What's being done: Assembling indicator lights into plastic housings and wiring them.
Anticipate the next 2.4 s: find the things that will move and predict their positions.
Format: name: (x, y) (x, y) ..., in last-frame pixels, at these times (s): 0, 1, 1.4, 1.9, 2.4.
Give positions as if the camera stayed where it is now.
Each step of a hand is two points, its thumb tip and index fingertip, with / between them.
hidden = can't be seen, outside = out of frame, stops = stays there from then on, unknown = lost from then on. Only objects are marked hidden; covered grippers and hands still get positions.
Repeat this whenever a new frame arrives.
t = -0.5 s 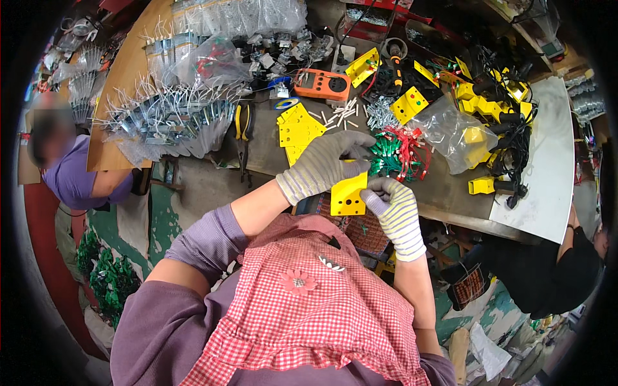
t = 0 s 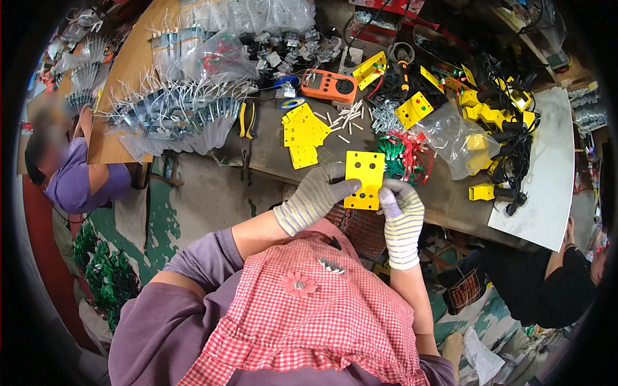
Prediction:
green indicator light with wires: hidden (413, 178) (395, 193) (392, 195) (382, 177)
left hand: (359, 187)/(362, 178) (359, 179)/(360, 176) (356, 177)/(355, 172) (354, 175)/(352, 171) (361, 192)/(359, 184)
right hand: (383, 190)/(384, 186) (438, 191)/(434, 181) (417, 200)/(419, 194) (410, 200)/(413, 192) (383, 187)/(391, 182)

